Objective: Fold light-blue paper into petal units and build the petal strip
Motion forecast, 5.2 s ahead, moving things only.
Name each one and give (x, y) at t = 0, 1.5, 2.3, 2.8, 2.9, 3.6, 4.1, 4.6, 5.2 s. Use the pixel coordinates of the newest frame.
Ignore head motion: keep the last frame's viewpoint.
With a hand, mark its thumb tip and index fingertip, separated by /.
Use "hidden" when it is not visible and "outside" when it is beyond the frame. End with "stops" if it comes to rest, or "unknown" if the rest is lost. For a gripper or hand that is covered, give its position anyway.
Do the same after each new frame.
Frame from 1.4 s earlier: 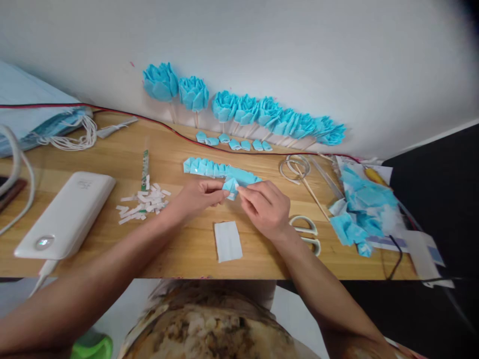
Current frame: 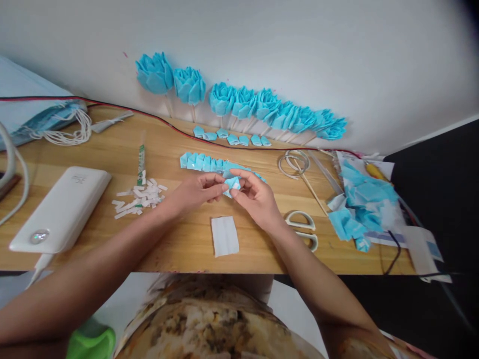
left hand: (231, 189)/(224, 191) (230, 193)/(215, 197) (227, 190)/(215, 193) (230, 195)/(214, 198) (229, 195)/(214, 200) (226, 182)/(214, 190) (226, 191)/(217, 196) (226, 185)/(215, 193) (230, 182)/(224, 185)
right hand: (230, 191)/(228, 172) (246, 175)/(235, 169) (236, 183)/(230, 171) (233, 186)/(228, 173) (233, 187)/(229, 175) (235, 185)/(230, 172) (232, 188)/(227, 175) (239, 179)/(230, 173) (228, 190)/(233, 197)

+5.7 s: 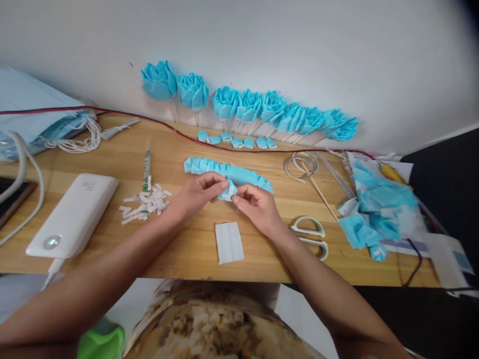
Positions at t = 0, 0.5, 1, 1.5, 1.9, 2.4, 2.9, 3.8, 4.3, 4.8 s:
light-blue folded paper petal: (228, 190) (234, 187) (233, 187) (228, 193) (228, 195) (231, 188) (233, 188) (230, 187) (228, 184) (214, 182)
left hand: (229, 184)/(224, 189) (229, 190)/(231, 192) (229, 189)/(230, 196) (233, 191)/(224, 195) (233, 191)/(226, 199) (225, 182)/(222, 185) (233, 193)/(234, 192) (146, 187)/(144, 193) (135, 193)/(141, 190) (212, 189)/(201, 201)
right hand: (232, 197)/(237, 203) (234, 195)/(238, 199) (235, 196)/(238, 201) (232, 200)/(234, 204) (232, 200)/(240, 207) (236, 193)/(240, 199) (236, 194)/(235, 198) (236, 194)/(237, 197) (231, 190)/(234, 198) (219, 188)/(222, 197)

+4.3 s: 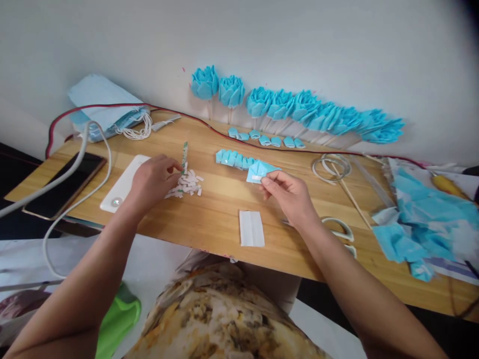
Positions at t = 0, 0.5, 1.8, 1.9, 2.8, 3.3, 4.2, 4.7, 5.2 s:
light-blue folded paper petal: (257, 173) (246, 168) (252, 175) (252, 175) (247, 172) (250, 174) stops
left hand: (177, 174)/(180, 172) (245, 173)/(233, 184) (243, 179)/(246, 180) (243, 178)/(246, 183) (246, 178)/(237, 184) (247, 179)/(240, 187) (240, 169)/(238, 171) (244, 176)/(246, 180) (245, 178)/(247, 181)
right hand: (261, 178)/(262, 187) (250, 174)/(251, 184) (253, 183)/(253, 188) (253, 183)/(253, 188) (254, 181)/(253, 187) (251, 182)/(258, 190) (252, 179)/(254, 187) (250, 180)/(256, 189) (251, 182)/(260, 190)

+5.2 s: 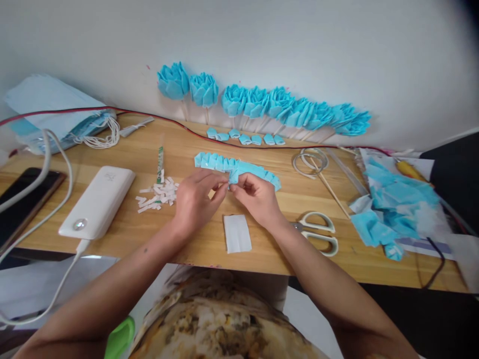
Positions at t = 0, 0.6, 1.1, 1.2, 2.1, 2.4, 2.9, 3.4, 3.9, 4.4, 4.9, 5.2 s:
light-blue folded paper petal: (233, 177) (233, 179) (225, 178) (224, 180) (197, 184) (174, 145) (193, 151) (198, 157) (199, 158) (199, 157) (204, 154) (204, 150)
left hand: (225, 182)/(227, 185) (220, 182)/(224, 190) (155, 195)/(157, 199) (152, 194)/(160, 194) (195, 176)/(194, 187) (168, 137)/(172, 149) (189, 145)/(192, 152) (195, 150)/(198, 157) (196, 151)/(200, 158) (205, 157)/(202, 157) unknown
right hand: (232, 186)/(242, 193) (231, 187)/(240, 193) (226, 187)/(232, 192) (225, 189)/(230, 193) (209, 194)/(208, 195) (212, 149)/(207, 149) (206, 154)/(207, 157) (204, 155)/(207, 156) (204, 156)/(206, 156) (204, 155)/(206, 156) (209, 154)/(201, 139) (211, 150)/(204, 136)

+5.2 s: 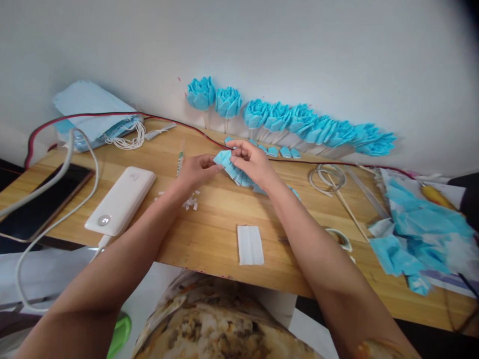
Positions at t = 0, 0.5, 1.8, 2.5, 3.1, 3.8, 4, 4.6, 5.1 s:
light-blue folded paper petal: (223, 159) (224, 160) (221, 160) (222, 165) (218, 166) (212, 168) stops
white rectangular paper piece: (250, 245) (250, 245) (250, 245) (250, 245) (250, 245) (250, 245) (250, 245) (246, 246) (245, 226)
left hand: (224, 167)/(221, 168) (223, 169)/(219, 173) (221, 167)/(214, 173) (222, 164)/(221, 167) (219, 167)/(216, 169) (212, 159)/(214, 152) (209, 158)/(214, 149) (229, 170)/(233, 166) (248, 216)/(264, 199)
right hand: (231, 159)/(225, 146) (227, 165)/(220, 148) (235, 158)/(224, 147) (227, 167)/(219, 149) (227, 160)/(219, 149) (289, 152)/(280, 138) (307, 176)/(298, 163) (247, 232)/(249, 232) (256, 224)/(253, 214)

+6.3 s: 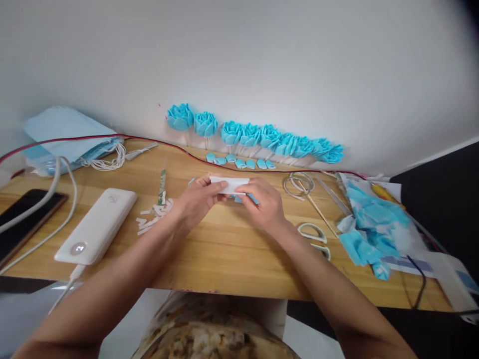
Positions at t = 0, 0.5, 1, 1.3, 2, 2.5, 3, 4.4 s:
white rectangular paper piece: (230, 185) (224, 189) (231, 202) (242, 194) (233, 203) (225, 190) (228, 191) (238, 187)
left hand: (230, 183)/(224, 182) (225, 179)/(223, 191) (236, 197)/(230, 205) (239, 209)/(235, 214) (237, 198)/(231, 204) (230, 187)/(228, 190) (234, 190)/(232, 196) (227, 185)/(223, 172)
right hand: (241, 193)/(236, 192) (237, 202)/(234, 198) (237, 195)/(238, 201) (251, 185)/(250, 191) (241, 195)/(238, 191) (245, 195)/(236, 189) (239, 197)/(237, 198) (238, 197)/(239, 175)

